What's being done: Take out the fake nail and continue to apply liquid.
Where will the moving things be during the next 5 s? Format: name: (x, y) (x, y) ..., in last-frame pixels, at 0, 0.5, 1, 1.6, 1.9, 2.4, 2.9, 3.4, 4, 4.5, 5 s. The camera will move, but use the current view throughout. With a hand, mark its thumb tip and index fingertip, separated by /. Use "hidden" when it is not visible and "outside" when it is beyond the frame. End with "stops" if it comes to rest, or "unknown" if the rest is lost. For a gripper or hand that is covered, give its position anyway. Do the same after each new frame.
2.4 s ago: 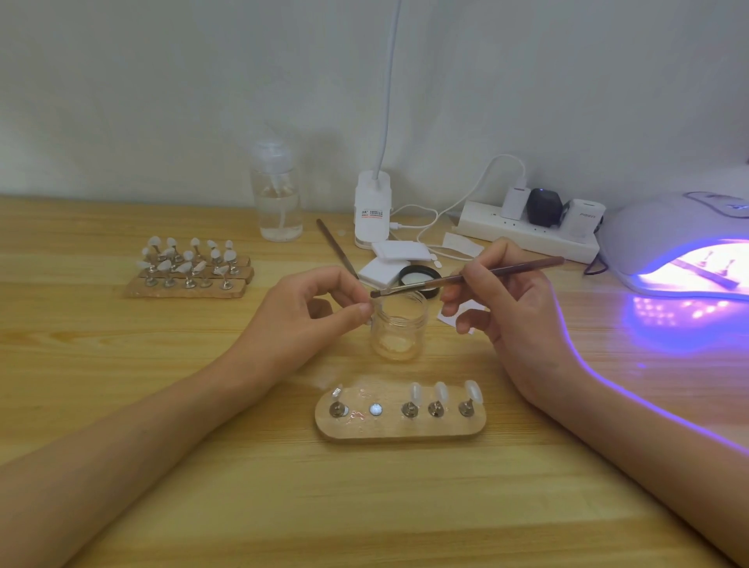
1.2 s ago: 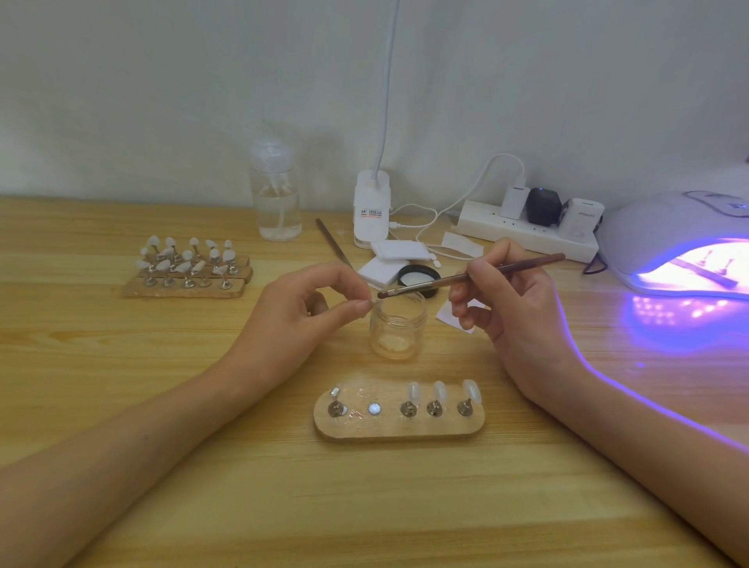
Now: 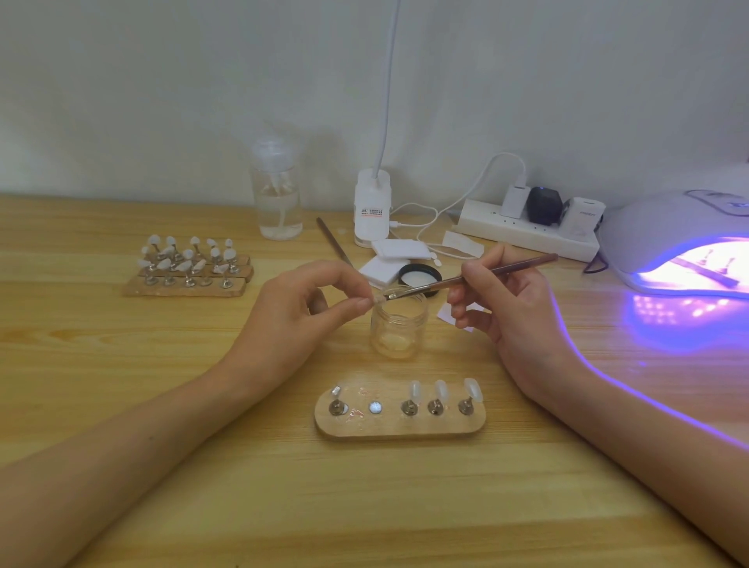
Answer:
brown-handled nail brush: (470, 276) (471, 273) (470, 274) (468, 276) (472, 276) (470, 277) (473, 277) (514, 271) (517, 277) (505, 266) (464, 276)
right hand: (464, 261)/(470, 277) (463, 257)/(473, 275) (466, 257)/(476, 277) (462, 260)/(468, 275) (462, 261)/(472, 277) (462, 262)/(472, 275) (462, 264)/(472, 276) (507, 254)/(521, 274) (508, 274)/(511, 268) (503, 256)/(513, 269) (466, 251)/(477, 279)

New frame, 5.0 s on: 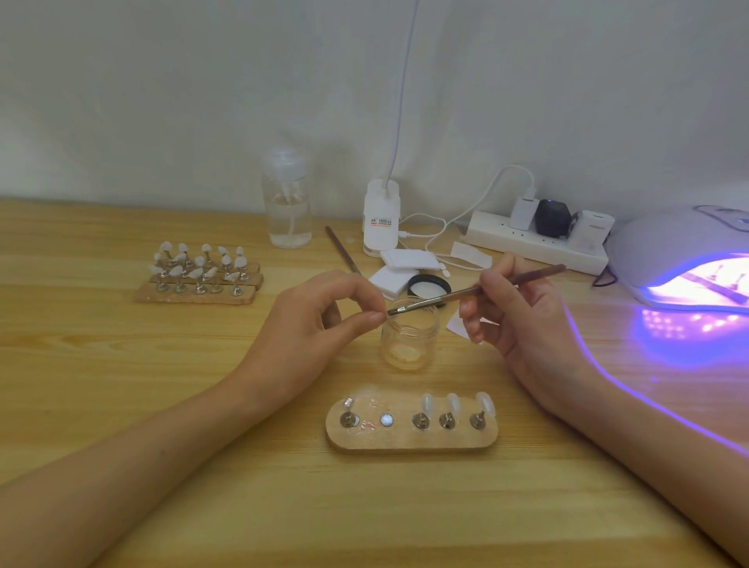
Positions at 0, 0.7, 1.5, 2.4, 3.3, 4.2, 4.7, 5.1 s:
brown-handled nail brush: (477, 289) (485, 286) (491, 285) (513, 286) (543, 292) (509, 288) (502, 289) (500, 289)
fake nail on metal peg: (389, 315) (391, 315) (391, 319) (390, 318) (390, 318) (365, 310) (371, 313) (398, 405)
left hand: (381, 318)/(382, 318) (382, 318)/(383, 317) (383, 319)/(382, 321) (383, 319)/(383, 322) (384, 320)/(385, 320) (374, 325)/(364, 314) (393, 330)/(375, 320) (420, 427)/(399, 405)
right hand: (480, 264)/(490, 292) (488, 267)/(496, 290) (488, 265)/(500, 287) (511, 267)/(521, 288) (535, 286)/(541, 285) (511, 269)/(509, 286) (506, 270)/(501, 291) (503, 270)/(500, 289)

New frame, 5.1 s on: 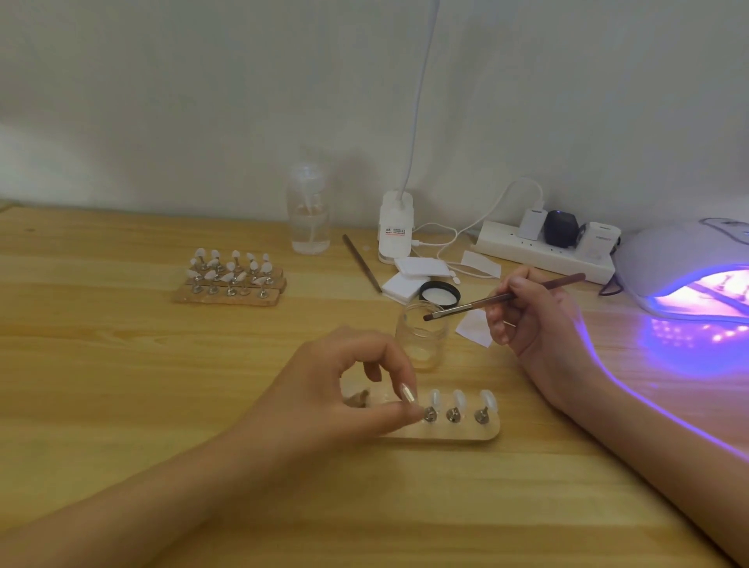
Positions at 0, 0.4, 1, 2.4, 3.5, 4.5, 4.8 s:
fake nail on metal peg: (408, 396) (402, 403) (388, 410) stops
fake nail on metal peg: (432, 406) (432, 406) (421, 409) (397, 309) (403, 321) (388, 303) (388, 302)
left hand: (427, 416)/(409, 397) (407, 416)/(403, 409) (431, 424)/(430, 395) (393, 318)/(390, 315) (398, 328)/(390, 326) (383, 310)/(384, 308) (378, 307)/(385, 311)
right hand: (507, 279)/(504, 296) (508, 279)/(504, 297) (510, 278)/(506, 294) (499, 280)/(503, 297) (490, 276)/(497, 297) (506, 275)/(509, 296) (504, 275)/(507, 295)

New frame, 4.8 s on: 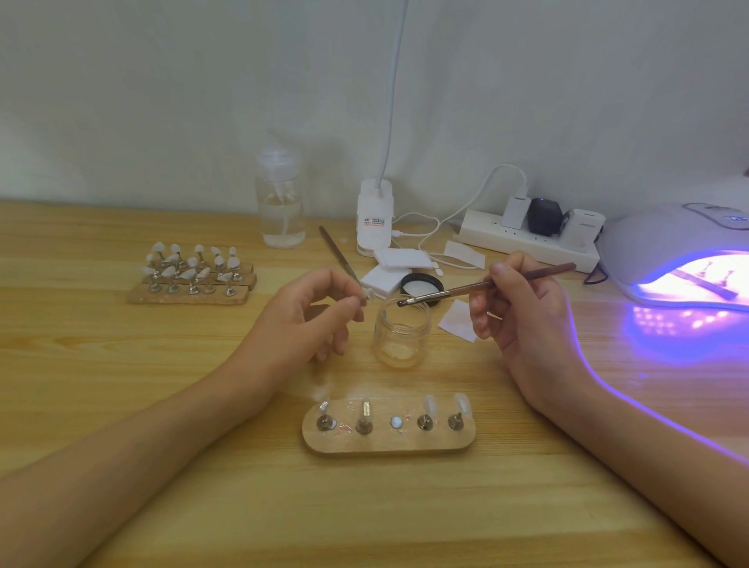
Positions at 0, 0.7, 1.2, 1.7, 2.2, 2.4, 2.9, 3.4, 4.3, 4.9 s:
brown-handled nail brush: (486, 285) (478, 283) (476, 288) (474, 285) (469, 289) (479, 284) stops
fake nail on metal peg: (366, 296) (382, 312) stops
left hand: (356, 302)/(362, 307) (374, 309)/(374, 314) (376, 311)/(374, 315) (376, 312)/(374, 315) (377, 314)/(375, 317) (373, 313)/(371, 319) (373, 321)/(364, 327) stops
right hand: (489, 265)/(493, 286) (487, 262)/(486, 283) (479, 264)/(482, 288) (477, 260)/(481, 286) (476, 267)/(473, 288) (483, 264)/(484, 285) (475, 264)/(480, 288) (478, 268)/(485, 289) (480, 263)/(488, 284) (474, 266)/(483, 289)

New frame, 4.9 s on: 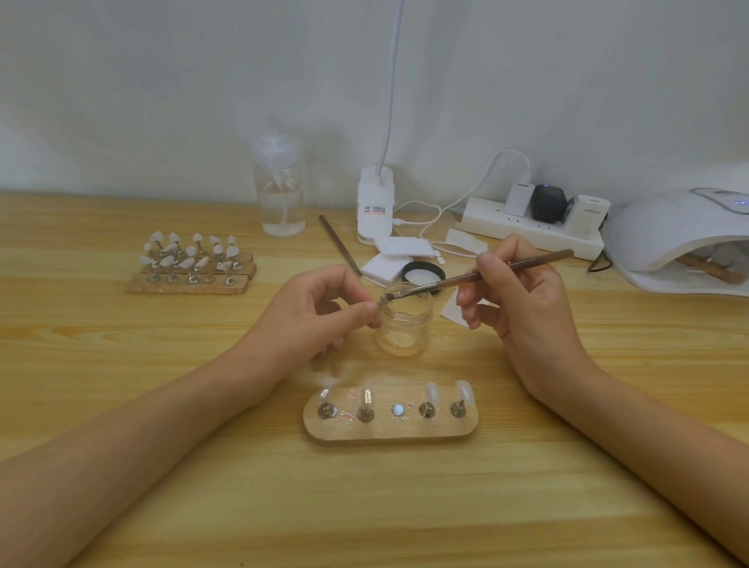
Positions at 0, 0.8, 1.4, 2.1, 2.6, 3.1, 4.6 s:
brown-handled nail brush: (479, 274) (481, 273) (481, 274) (529, 265) (542, 275) (531, 273) (527, 267)
fake nail on metal peg: (383, 302) (384, 301) (385, 304) (386, 303) (385, 303) (346, 272) (406, 395)
left hand: (375, 306)/(364, 314) (381, 306)/(371, 312) (383, 303)/(377, 308) (383, 307)/(377, 311) (380, 307)/(375, 310) (339, 288)/(343, 284) (411, 403)/(407, 396)
right hand: (476, 252)/(485, 275) (480, 250)/(490, 272) (478, 250)/(486, 273) (530, 240)/(538, 260) (534, 261)/(538, 264) (531, 263)/(531, 266) (527, 253)/(528, 260)

